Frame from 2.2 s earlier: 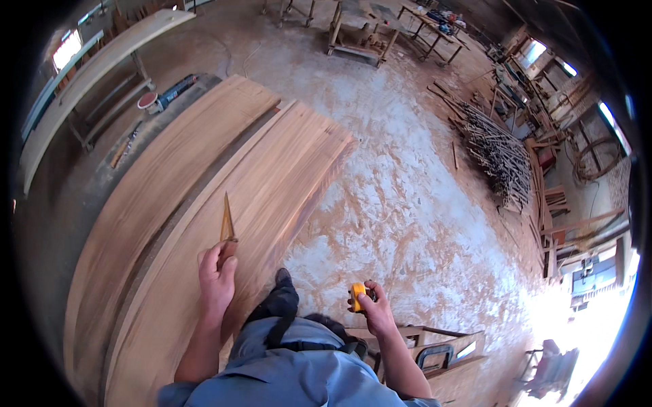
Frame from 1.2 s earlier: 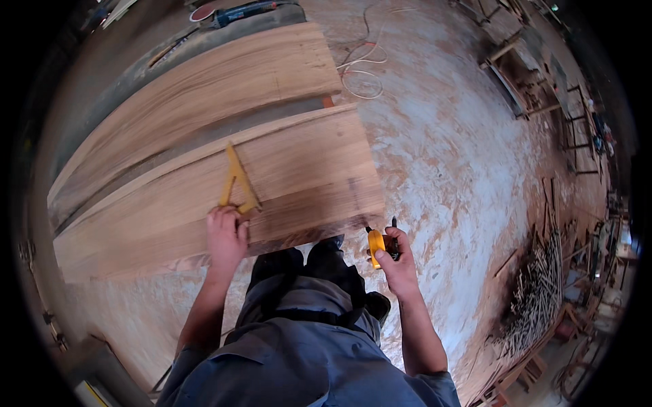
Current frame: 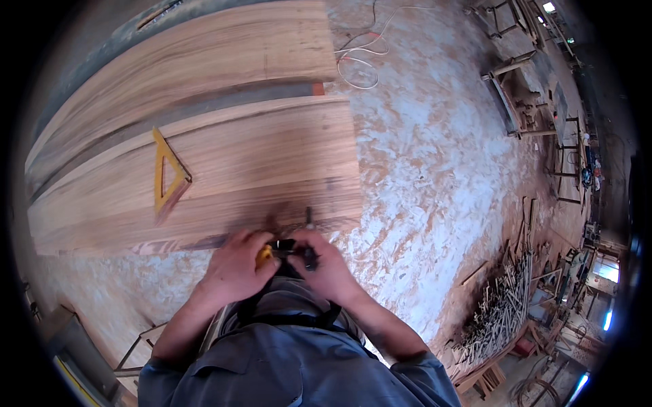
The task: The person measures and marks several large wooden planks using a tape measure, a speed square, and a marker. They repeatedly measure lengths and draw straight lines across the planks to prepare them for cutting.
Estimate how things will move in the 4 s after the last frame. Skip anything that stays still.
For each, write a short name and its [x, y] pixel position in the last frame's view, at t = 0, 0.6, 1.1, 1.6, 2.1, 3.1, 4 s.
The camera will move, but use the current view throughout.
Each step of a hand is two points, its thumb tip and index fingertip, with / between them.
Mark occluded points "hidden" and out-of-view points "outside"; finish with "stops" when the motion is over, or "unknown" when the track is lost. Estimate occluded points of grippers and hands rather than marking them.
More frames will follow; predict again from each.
yellow tape measure: [271, 252] [277, 202] [280, 204] [288, 203] stops
black marker pen: [309, 242] [381, 181] [384, 183] [396, 187] [365, 172] [357, 175] [346, 176]
left hand: [269, 260]/[262, 238] [209, 216]/[201, 218] [211, 217]/[206, 216] [225, 216]/[219, 216] [228, 214]/[222, 215] [231, 214]/[224, 214] [244, 210]/[237, 211]
right hand: [295, 256]/[296, 234] [364, 184]/[371, 175] [365, 186]/[373, 176] [384, 180]/[391, 172] [379, 165]/[362, 164] [344, 165]/[340, 169] [325, 168]/[324, 172]

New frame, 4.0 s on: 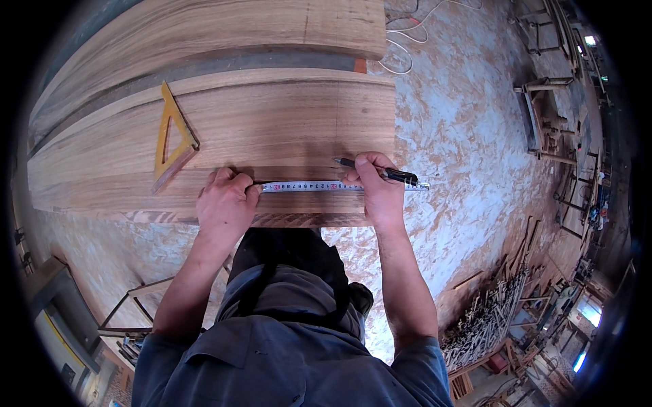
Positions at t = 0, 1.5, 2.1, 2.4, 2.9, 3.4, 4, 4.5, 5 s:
yellow tape measure: [306, 186] [305, 187] [303, 186] [302, 186] [301, 187] [300, 187] [301, 186] [310, 186] [318, 45]
black marker pen: [379, 170] [375, 174] [370, 176] [368, 178] [367, 178] [367, 179] [367, 178] [387, 172] [447, 87]
left hand: [256, 188]/[247, 188] [256, 188]/[248, 187] [256, 187]/[248, 188] [256, 188]/[247, 188] [256, 188]/[248, 187] [256, 188]/[248, 187] [257, 188]/[248, 188] [259, 185]/[252, 185] [243, 50]/[237, 55]
right hand: [357, 157]/[354, 161] [346, 163]/[345, 167] [336, 170]/[339, 174] [334, 174]/[337, 176] [335, 175]/[338, 176] [334, 176]/[337, 176] [334, 176]/[337, 177] [363, 161]/[364, 162] [424, 62]/[418, 67]

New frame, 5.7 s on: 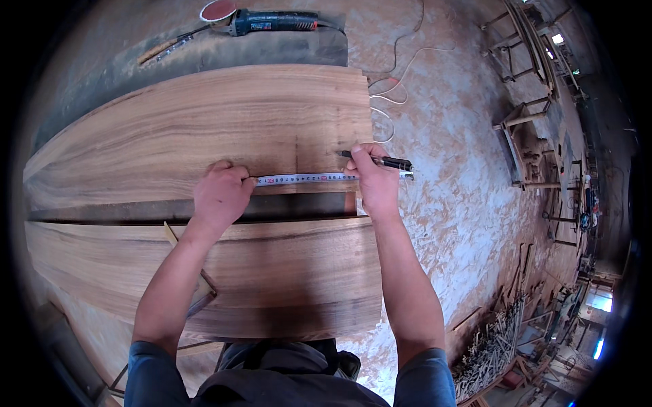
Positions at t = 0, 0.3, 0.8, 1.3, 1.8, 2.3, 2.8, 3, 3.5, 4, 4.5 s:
yellow tape measure: [309, 178] [306, 178] [305, 178] [304, 177] [302, 177] [302, 177] [299, 177] [299, 177] [299, 177] [298, 178] [199, 268]
black marker pen: [378, 160] [369, 160] [365, 157] [364, 158] [363, 158] [360, 160] [356, 161] [356, 161] [356, 160] [360, 161] [451, 250]
left hand: [252, 180]/[243, 182] [255, 179]/[246, 182] [255, 179]/[246, 183] [254, 180]/[246, 182] [255, 180]/[246, 183] [254, 180]/[246, 181] [254, 180]/[245, 182] [254, 180]/[245, 182] [254, 180]/[245, 182] [254, 178]/[245, 180] [212, 232]/[217, 238]
right hand: [354, 145]/[352, 150] [342, 149]/[342, 155] [336, 149]/[335, 157] [334, 150]/[335, 159] [335, 151]/[334, 161] [325, 157]/[327, 164] [322, 161]/[325, 166] [321, 163]/[325, 166] [322, 160]/[324, 168] [330, 153]/[329, 157] [445, 240]/[434, 232]

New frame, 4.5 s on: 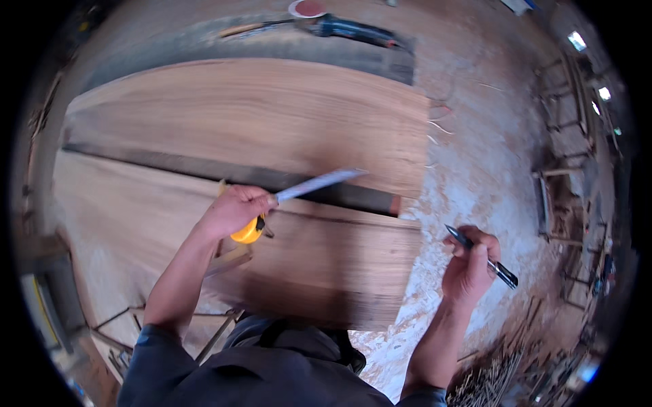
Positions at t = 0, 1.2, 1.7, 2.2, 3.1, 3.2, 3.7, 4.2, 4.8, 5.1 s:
yellow speed square: [229, 254] [313, 167] [351, 159] [348, 161] [346, 163] [346, 163] [347, 164] [348, 165] [351, 167] [355, 166]
yellow tape measure: [250, 228] [170, 227] stops
black marker pen: [482, 256] [413, 311] [417, 305] [413, 241] [393, 202] [393, 202] [394, 214] [399, 155] [400, 143] [395, 234]
left hand: [271, 200]/[273, 207] [289, 204]/[286, 193] [327, 186]/[328, 176] [325, 188]/[327, 179] [325, 190]/[327, 179] [325, 190]/[328, 179] [326, 190]/[328, 179] [324, 190]/[328, 180] [328, 190]/[330, 180] [329, 190]/[334, 179]
right hand: [479, 246]/[471, 239] [402, 298]/[398, 299] [416, 293]/[407, 291] [403, 230]/[405, 226] [383, 196]/[390, 191] [383, 196]/[390, 191] [384, 202]/[388, 199] [392, 150]/[397, 145] [392, 139]/[396, 136] [383, 221]/[387, 216]

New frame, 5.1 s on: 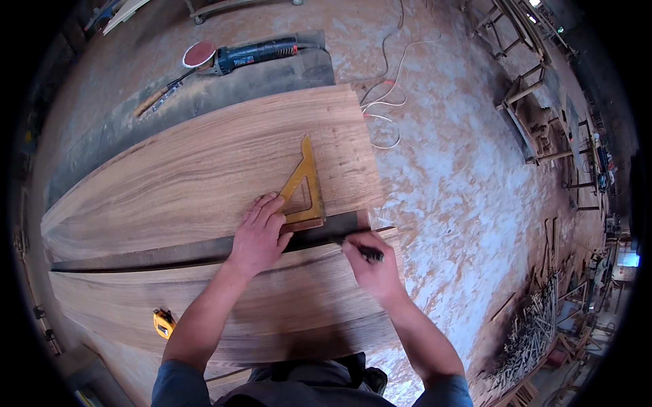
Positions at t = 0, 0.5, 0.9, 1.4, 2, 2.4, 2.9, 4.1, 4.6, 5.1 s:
yellow speed square: [304, 189] [269, 138] [280, 132] [290, 132] [290, 132] [290, 132] [289, 132] [290, 132] [292, 133] [238, 102]
black marker pen: [363, 250] [379, 276] [382, 277] [385, 278] [398, 258] [400, 204] [371, 154] [324, 110] [341, 162] [421, 300]
left hand: [282, 233]/[280, 222] [236, 135]/[235, 123] [260, 107]/[258, 99] [270, 112]/[266, 98] unknown
right hand: [345, 243]/[347, 236] [379, 274]/[372, 269] [389, 278]/[380, 271] [392, 279]/[381, 272] [409, 258]/[395, 252] [410, 200]/[397, 195] [366, 144]/[361, 148] [312, 108]/[315, 107] [327, 161]/[330, 156] [424, 299]/[417, 292]

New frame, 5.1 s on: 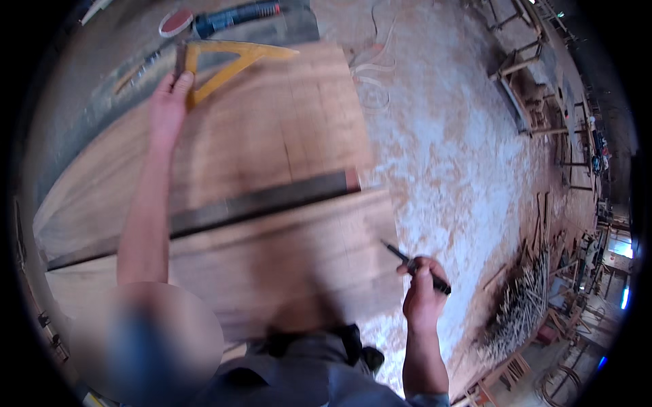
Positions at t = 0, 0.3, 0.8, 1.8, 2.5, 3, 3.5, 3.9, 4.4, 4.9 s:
yellow speed square: [219, 64] [283, 230] [291, 232] [279, 220] [317, 286] [321, 281] stops
black marker pen: [417, 267] [417, 288] [421, 308] [426, 310] [419, 314] [383, 321] [367, 314] [365, 312] [367, 292] [356, 274]
left hand: [193, 80]/[193, 77] [249, 210]/[248, 191] [276, 212]/[270, 195] [264, 253]/[251, 238] [313, 324]/[310, 318] [319, 319]/[315, 315] stops
right hand: [420, 266]/[412, 259] [420, 286]/[414, 277] [424, 308]/[418, 301] [429, 309]/[424, 302] [418, 316]/[414, 306] [371, 320]/[375, 315] [358, 314]/[362, 307] [355, 313]/[359, 306] [358, 295]/[360, 286] [346, 278]/[349, 268]

